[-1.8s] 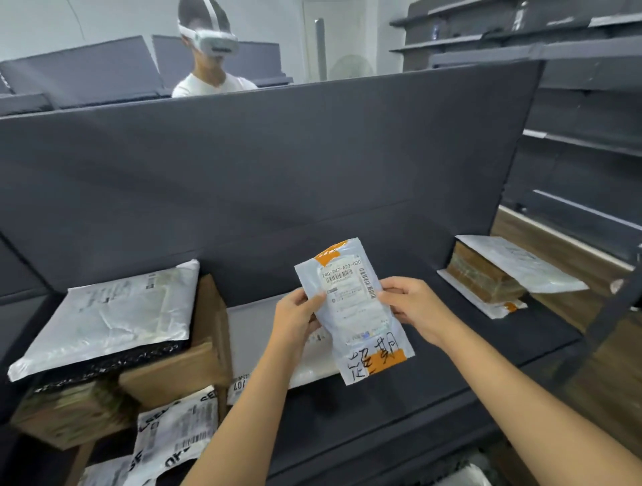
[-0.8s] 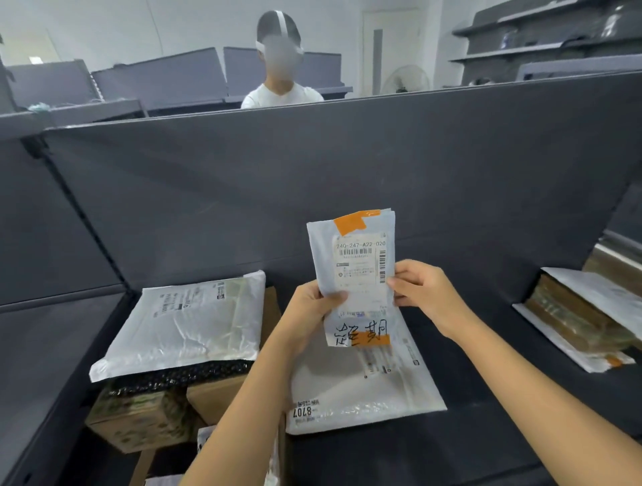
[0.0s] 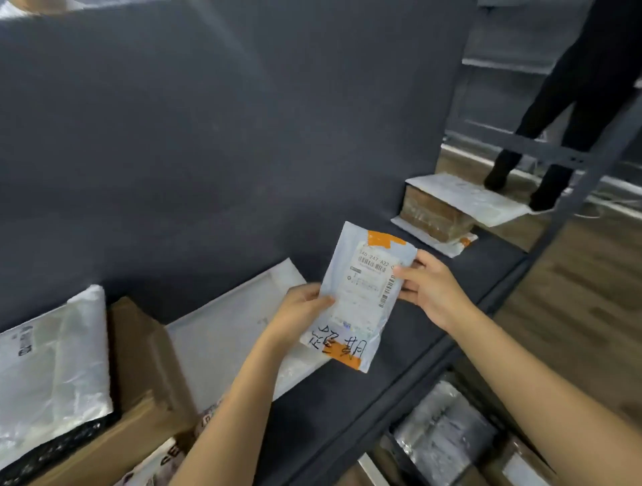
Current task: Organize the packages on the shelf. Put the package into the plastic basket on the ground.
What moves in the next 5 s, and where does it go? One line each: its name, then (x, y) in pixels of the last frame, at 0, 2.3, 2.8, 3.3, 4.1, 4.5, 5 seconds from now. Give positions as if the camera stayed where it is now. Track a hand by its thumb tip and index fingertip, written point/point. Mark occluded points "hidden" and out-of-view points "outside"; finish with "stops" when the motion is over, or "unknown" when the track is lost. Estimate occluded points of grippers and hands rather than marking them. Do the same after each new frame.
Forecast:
small white mailer with orange tape and handwriting: (361, 296) outside hidden hidden hidden hidden hidden
left hand: (329, 299)/(340, 299) (468, 478)/(466, 484) unknown
right hand: (393, 269)/(391, 256) outside unknown

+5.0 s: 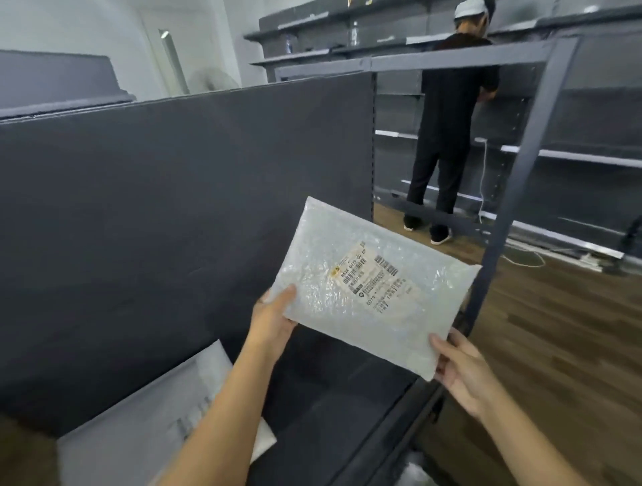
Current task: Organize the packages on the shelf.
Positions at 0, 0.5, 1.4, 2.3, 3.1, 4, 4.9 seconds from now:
white bubble mailer with yellow-marked label: (376, 288) (308, 334) (188, 337) (205, 399) (219, 405) stops
left hand: (297, 288)/(302, 279) (221, 417)/(231, 403) (15, 435)/(23, 414) (112, 440)/(78, 435) (227, 358)/(204, 338) (372, 284)/(365, 261) (377, 285)/(363, 274)
right hand: (429, 336)/(423, 320) (390, 347)/(379, 327) (225, 341)/(215, 329) (216, 373)/(218, 348) (278, 343)/(288, 317) (399, 285)/(426, 276) (384, 282)/(404, 279)

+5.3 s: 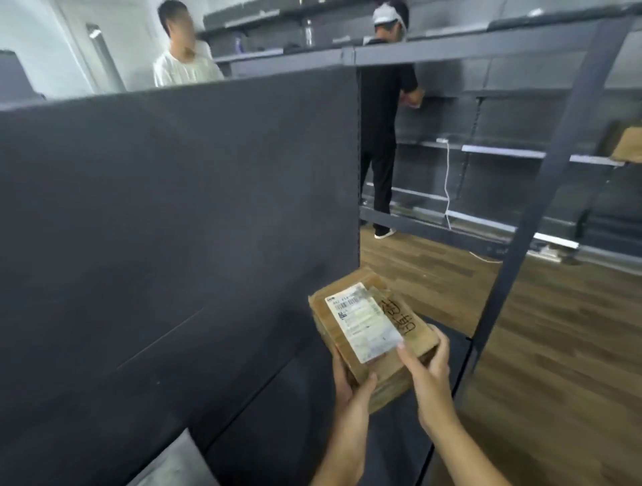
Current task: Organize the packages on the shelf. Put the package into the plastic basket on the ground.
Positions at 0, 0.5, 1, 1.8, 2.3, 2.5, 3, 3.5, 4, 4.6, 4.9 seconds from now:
taped cardboard box with label and handwriting: (372, 334) (337, 450) outside outside outside outside outside outside outside outside outside
left hand: (386, 372)/(352, 332) outside/(234, 427) outside unknown
right hand: (398, 338)/(420, 321) (423, 474)/(462, 355) outside outside outside outside outside outside outside outside outside

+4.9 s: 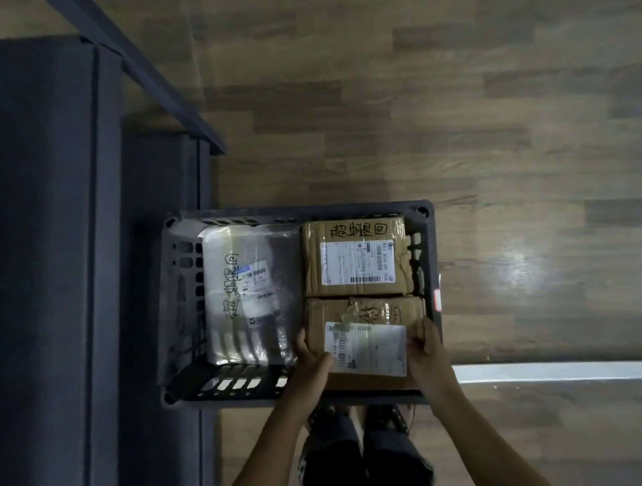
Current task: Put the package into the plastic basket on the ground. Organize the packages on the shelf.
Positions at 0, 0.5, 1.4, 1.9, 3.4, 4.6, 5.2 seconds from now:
left hand: (329, 357)/(309, 324) (347, 357)/(302, 324) unknown
right hand: (412, 349)/(411, 340) (401, 340)/(406, 317) unknown

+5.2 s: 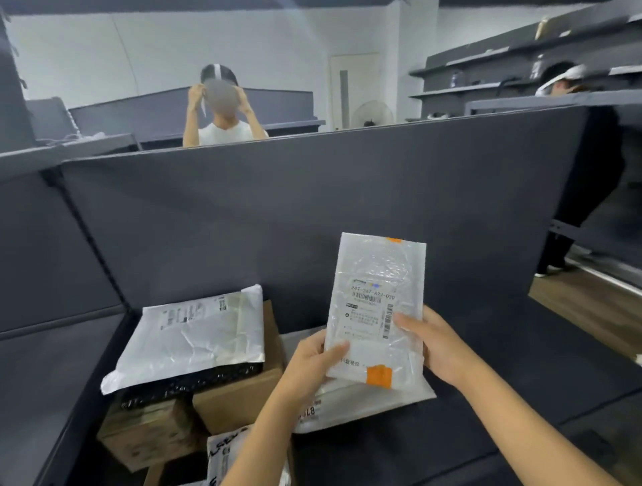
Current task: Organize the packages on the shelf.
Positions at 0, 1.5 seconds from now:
small white mailer with orange tape, no handwriting: (377, 311) (328, 342)
left hand: (346, 342)/(356, 336) (336, 377)/(321, 348)
right hand: (390, 313)/(382, 301) (347, 375)/(341, 356)

